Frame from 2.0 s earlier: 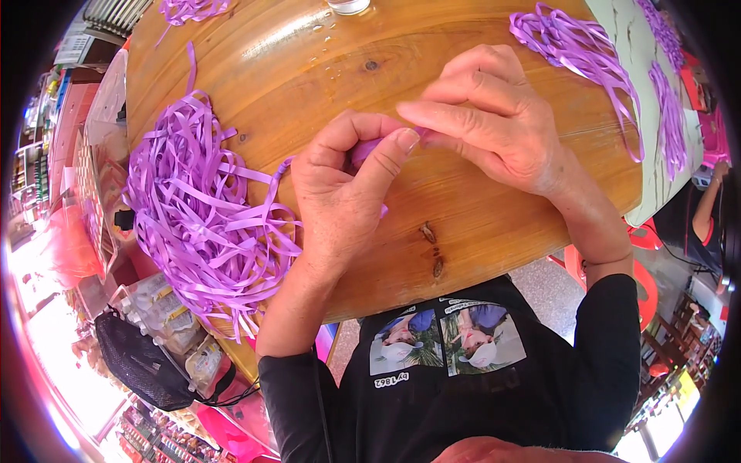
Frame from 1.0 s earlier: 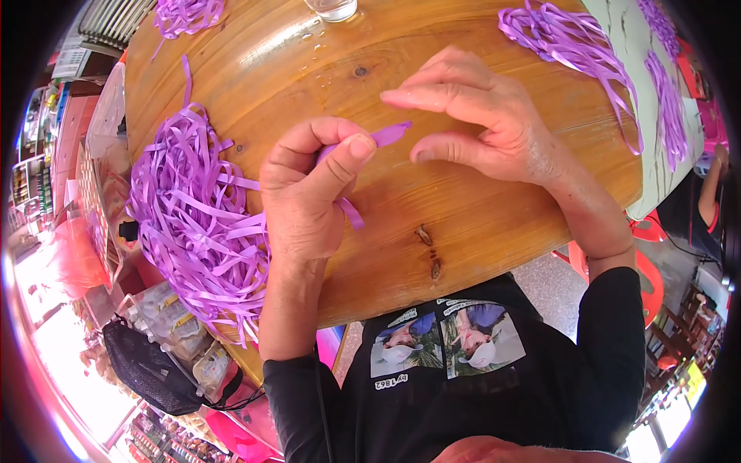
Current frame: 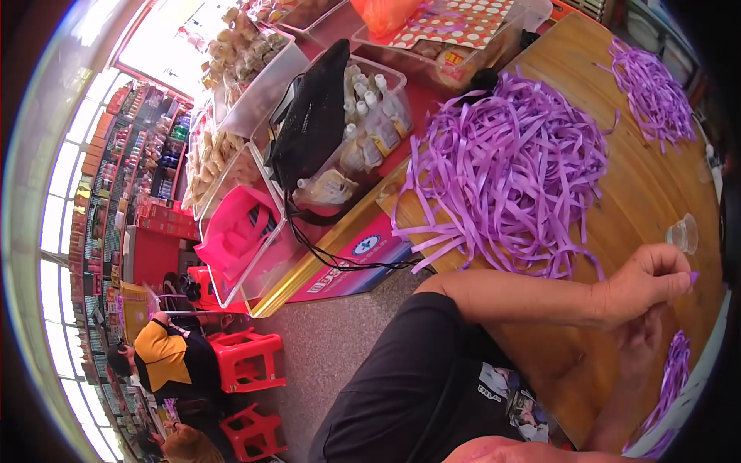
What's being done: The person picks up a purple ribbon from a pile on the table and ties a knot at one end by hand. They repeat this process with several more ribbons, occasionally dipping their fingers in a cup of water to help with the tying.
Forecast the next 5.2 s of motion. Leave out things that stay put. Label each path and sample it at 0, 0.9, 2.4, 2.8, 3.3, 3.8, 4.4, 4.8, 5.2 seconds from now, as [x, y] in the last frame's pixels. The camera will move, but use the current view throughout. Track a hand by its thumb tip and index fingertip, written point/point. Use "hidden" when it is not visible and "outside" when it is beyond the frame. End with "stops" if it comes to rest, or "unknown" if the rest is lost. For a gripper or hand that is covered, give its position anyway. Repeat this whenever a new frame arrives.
purple satin ribbon: [596, 269] [638, 302] [621, 281] [638, 301] [639, 308] [628, 285] [640, 313] [626, 290] [624, 287]
left hand: [687, 278]/[679, 288] [650, 275]/[658, 265] [649, 327]/[651, 322] [647, 317]/[648, 314] [645, 321]/[647, 318] [648, 326]/[652, 319] [648, 330]/[652, 323] [648, 334]/[648, 330] [644, 334]/[643, 329]
right hand: [644, 326]/[639, 298] [639, 317]/[658, 290] [649, 339]/[661, 332] [660, 345]/[672, 334] [647, 340]/[656, 333] [648, 342]/[655, 331] [647, 336]/[659, 329] [642, 342]/[655, 329] [640, 350]/[655, 336]

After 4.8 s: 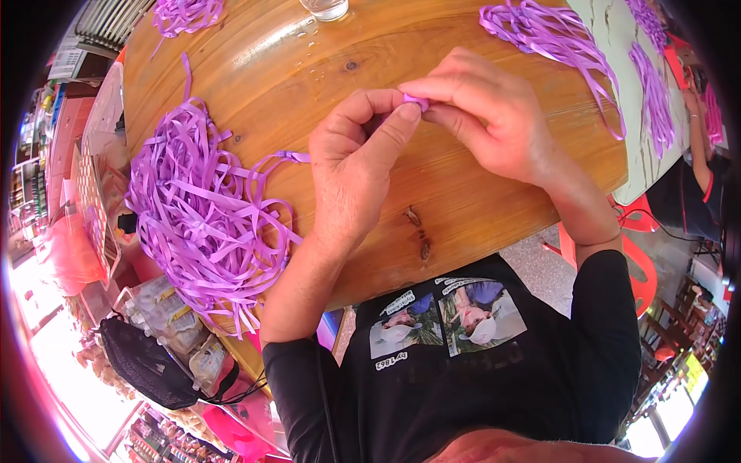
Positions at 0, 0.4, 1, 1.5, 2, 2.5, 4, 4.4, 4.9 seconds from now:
purple satin ribbon: [306, 157] [304, 157] [377, 121] [410, 97] [412, 101] [383, 127] [341, 130] [300, 162] [437, 70]
left hand: [412, 106]/[412, 100] [417, 107]/[414, 103] [413, 102]/[408, 101] [400, 104]/[407, 96] [405, 109]/[409, 100] [419, 118]/[418, 100] [381, 106]/[381, 105] [416, 110]/[416, 110] [334, 168]/[316, 152]
right hand: [431, 112]/[412, 88] [449, 114]/[423, 92] [435, 108]/[435, 93] [433, 101]/[430, 86] [439, 107]/[435, 98] [445, 106]/[444, 101] [450, 110]/[447, 83] [440, 117]/[435, 88] [577, 10]/outside

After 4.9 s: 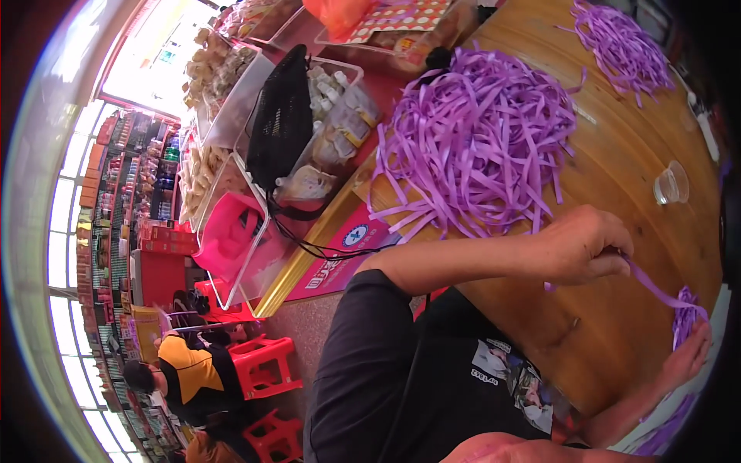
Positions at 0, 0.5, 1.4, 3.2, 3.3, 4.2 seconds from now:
purple satin ribbon: [648, 284] [633, 285] [600, 274] [616, 306] [616, 306] [610, 293]
left hand: [620, 273]/[621, 255] [620, 281]/[617, 276] [608, 292]/[615, 282] [610, 255]/[612, 267] [609, 262]/[609, 271] [604, 300]/[602, 294]
right hand: [702, 339]/[709, 326] [643, 310]/[672, 275] [623, 306]/[635, 296] [651, 313]/[668, 293] [648, 311]/[664, 290] [614, 303]/[623, 290]

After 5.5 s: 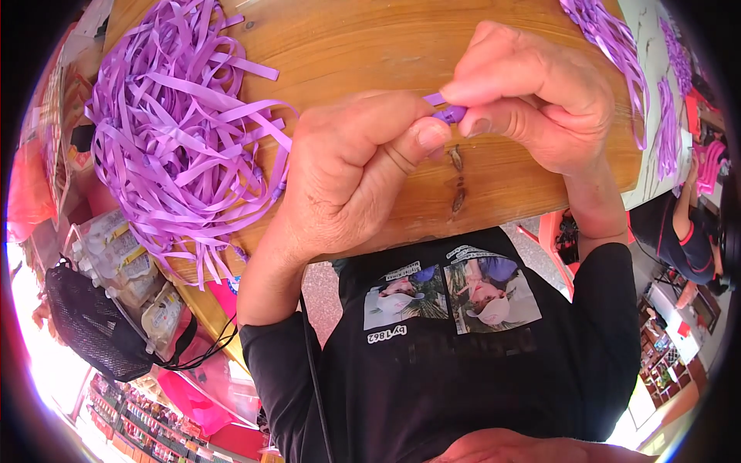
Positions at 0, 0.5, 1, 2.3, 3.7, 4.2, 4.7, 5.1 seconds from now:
purple satin ribbon: [440, 106] [436, 95] [440, 93] [434, 91] [687, 106] hidden hidden hidden
purple satin ribbon: hidden hidden hidden hidden hidden hidden [199, 65] [233, 3]
left hand: [441, 131]/[439, 130] [444, 134]/[437, 126] [453, 140]/[453, 131] [478, 159]/[464, 165] [405, 80]/[404, 79] [455, 108]/[449, 104] [460, 123]/[470, 108] [469, 143]/[466, 136]
right hand: [465, 123]/[453, 84] [461, 137]/[454, 107] [464, 140]/[457, 81] [479, 175]/[482, 132] unknown

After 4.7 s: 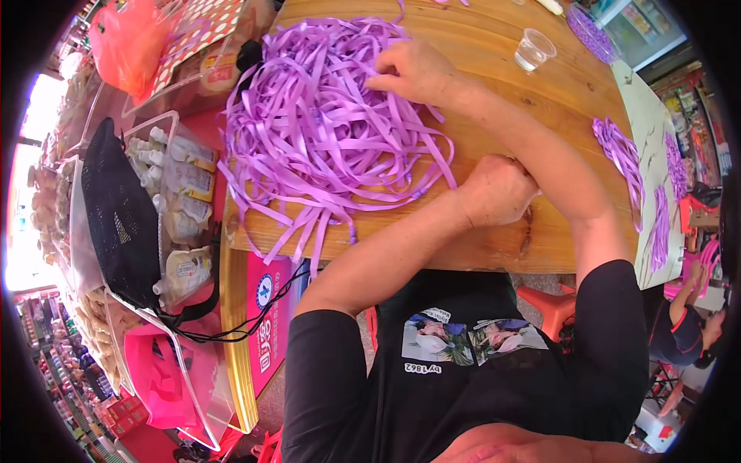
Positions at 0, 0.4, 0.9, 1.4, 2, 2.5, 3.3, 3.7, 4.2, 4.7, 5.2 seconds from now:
purple satin ribbon: [376, 83] [452, 62] [547, 149] [572, 144] [507, 144] [492, 142] [493, 139] [499, 147] [498, 133] [496, 134] [519, 111]
left hand: [532, 189]/[539, 182] [536, 203]/[535, 197] [531, 122]/[534, 90] [509, 114]/[509, 110] [507, 127]/[514, 127] [485, 106]/[486, 110] [487, 101]/[488, 107] [511, 117]/[515, 125] [516, 135]/[513, 134] [516, 135]/[509, 129] [510, 118]/[508, 109]
right hand: [372, 82]/[385, 73] [441, 32]/[436, 32] [558, 146]/[546, 139] [623, 196]/[620, 186] [525, 135]/[530, 124] [541, 35]/[543, 32] [526, 93]/[521, 77] [527, 132]/[523, 110] [535, 136]/[532, 125] [543, 140]/[542, 134] [534, 125]/[521, 105]

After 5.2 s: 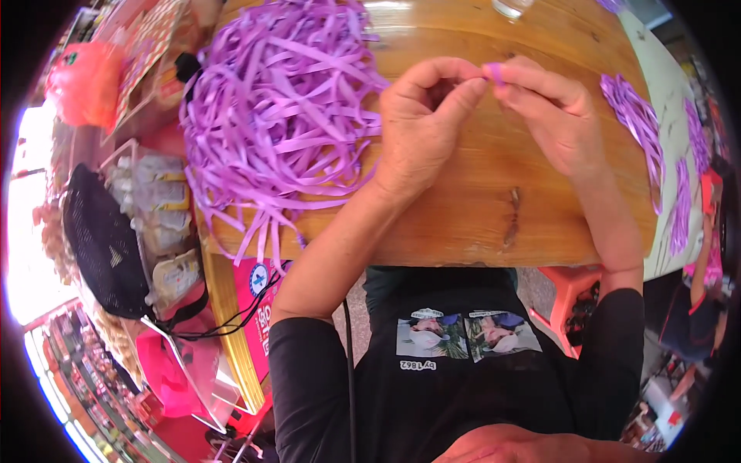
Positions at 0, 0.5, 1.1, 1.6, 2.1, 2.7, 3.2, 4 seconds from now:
purple satin ribbon: [492, 74] [459, 101] [467, 136] [466, 137] [476, 134] [491, 91] [488, 131] [499, 104]
left hand: [480, 84]/[476, 72] [493, 100]/[486, 88] [483, 100]/[480, 95] [484, 97]/[478, 98] [488, 102]/[485, 95] [477, 91]/[480, 87] [478, 102]/[484, 92] [476, 97]/[492, 104]
right hand: [515, 91]/[495, 66] [502, 102]/[500, 87] [504, 111]/[498, 87] [515, 86]/[512, 71] [509, 98]/[507, 93] [521, 99]/[521, 83] [524, 106]/[530, 87] [534, 138]/[537, 137]

